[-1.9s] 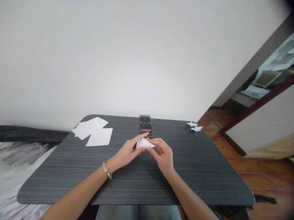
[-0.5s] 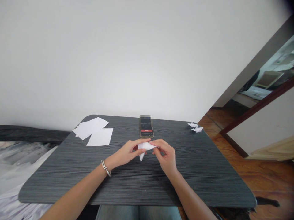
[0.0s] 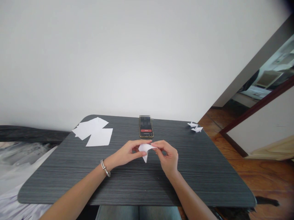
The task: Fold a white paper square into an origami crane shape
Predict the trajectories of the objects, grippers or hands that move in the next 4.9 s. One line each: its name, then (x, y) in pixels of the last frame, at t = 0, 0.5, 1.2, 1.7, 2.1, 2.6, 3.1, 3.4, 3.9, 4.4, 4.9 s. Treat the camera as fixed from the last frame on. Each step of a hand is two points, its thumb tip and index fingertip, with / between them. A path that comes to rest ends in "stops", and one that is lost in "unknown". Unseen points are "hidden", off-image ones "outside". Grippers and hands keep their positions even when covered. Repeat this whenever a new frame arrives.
partly folded white origami paper: (146, 149) (144, 149) (142, 148) (141, 146) (141, 146) (142, 146) (144, 142) (144, 142) (145, 148) stops
left hand: (147, 154)/(152, 142) (148, 156)/(151, 145) (148, 151)/(149, 147) (146, 148)/(148, 145) (145, 147)/(147, 144) (145, 147)/(147, 144) (144, 145)/(147, 137) (144, 145)/(146, 137) (145, 147)/(149, 141) (146, 146)/(148, 142) (145, 146)/(146, 144)
right hand: (154, 147)/(151, 147) (152, 149)/(147, 148) (149, 153)/(145, 148) (149, 149)/(145, 147) (150, 148)/(147, 146) (147, 150)/(146, 148) (153, 147)/(151, 146) (153, 147)/(150, 147) (152, 150)/(148, 147) (150, 148)/(147, 144) (148, 147)/(147, 142)

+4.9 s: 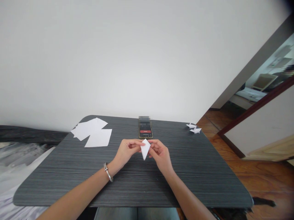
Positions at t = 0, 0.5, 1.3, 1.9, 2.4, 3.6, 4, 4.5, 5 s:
left hand: (145, 147)/(146, 145) (144, 147)/(146, 143) (145, 149)/(147, 143) (146, 147)/(149, 149) (145, 144)/(144, 149) (147, 149)/(145, 149) (147, 148)/(146, 145) (146, 146)/(145, 148) (143, 142)/(140, 150)
right hand: (148, 148)/(147, 143) (147, 148)/(148, 150) (148, 146)/(147, 149) (150, 144)/(150, 149) (151, 146)/(148, 144) (149, 147)/(150, 149) (150, 146)/(152, 143) (146, 148)/(147, 154) (142, 153)/(140, 156)

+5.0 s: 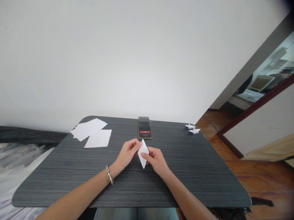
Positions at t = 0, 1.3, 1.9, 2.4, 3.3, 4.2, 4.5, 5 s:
partly folded white origami paper: (143, 152) (141, 155) (142, 153) (143, 146) (142, 147) (143, 142) (143, 141) (142, 144)
left hand: (142, 142)/(139, 151) (141, 143)/(142, 152) (145, 148)/(141, 152) (144, 148)/(142, 142) (135, 136)/(142, 140) (137, 138)/(140, 137) (140, 141)/(140, 136) (140, 142)/(139, 131)
right hand: (141, 153)/(140, 156) (139, 157)/(144, 161) (140, 155)/(143, 160) (142, 151)/(144, 155) (143, 150)/(146, 155) (152, 144)/(150, 143) (148, 147)/(148, 144) (148, 147)/(147, 145)

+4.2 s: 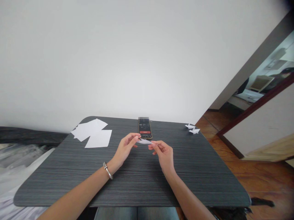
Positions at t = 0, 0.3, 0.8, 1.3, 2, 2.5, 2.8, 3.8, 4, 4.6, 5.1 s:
left hand: (138, 137)/(141, 136) (141, 141)/(141, 136) (141, 141)/(140, 131) (141, 141)/(139, 129) (138, 138)/(137, 129) (143, 142)/(144, 142) (143, 148)/(141, 148) (137, 142)/(136, 144) (135, 138)/(136, 136) (129, 130)/(131, 130) (140, 140)/(138, 131)
right hand: (153, 143)/(151, 143) (149, 147)/(149, 144) (149, 147)/(148, 144) (147, 150)/(146, 145) (146, 149)/(145, 148) (146, 148)/(146, 152) (152, 147)/(152, 149) (156, 147)/(154, 151) (153, 146)/(153, 150) (150, 146)/(152, 150) (147, 147)/(147, 151)

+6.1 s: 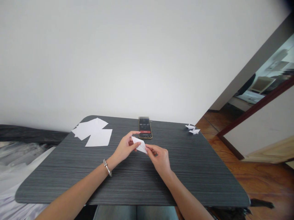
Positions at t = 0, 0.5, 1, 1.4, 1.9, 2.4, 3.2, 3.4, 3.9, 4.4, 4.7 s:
left hand: (141, 143)/(141, 133) (139, 140)/(140, 138) (142, 142)/(141, 145) (141, 141)/(139, 145) (143, 144)/(142, 138) (144, 149)/(143, 144) (146, 151)/(143, 143) (145, 150)/(142, 143) (143, 143)/(142, 150) (143, 149)/(143, 145) (144, 150)/(144, 144)
right hand: (147, 149)/(144, 146) (147, 147)/(145, 149) (146, 148)/(145, 149) (145, 148)/(143, 152) (147, 147)/(145, 151) (144, 150)/(145, 150) (146, 148)/(147, 153) (146, 146)/(147, 152) (148, 145)/(149, 152) (147, 146)/(147, 148) (146, 149)/(147, 143)

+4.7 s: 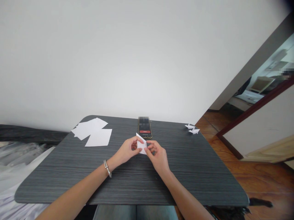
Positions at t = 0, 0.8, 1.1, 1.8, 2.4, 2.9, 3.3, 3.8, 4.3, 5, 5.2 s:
left hand: (144, 150)/(144, 144) (142, 146)/(145, 140) (142, 146)/(146, 140) (143, 148)/(146, 143) (146, 156)/(147, 138) (144, 156)/(148, 138) (142, 151)/(147, 137) (141, 149)/(148, 140) (138, 147)/(143, 139) (144, 147)/(144, 139) (144, 146)/(143, 138)
right hand: (146, 149)/(146, 143) (151, 144)/(148, 139) (148, 147)/(147, 141) (147, 150)/(147, 144) (148, 147)/(147, 143) (149, 146)/(147, 145) (148, 148)/(147, 145) (149, 150)/(147, 148) (152, 143)/(147, 144) (139, 154)/(136, 154) (140, 152)/(138, 154)

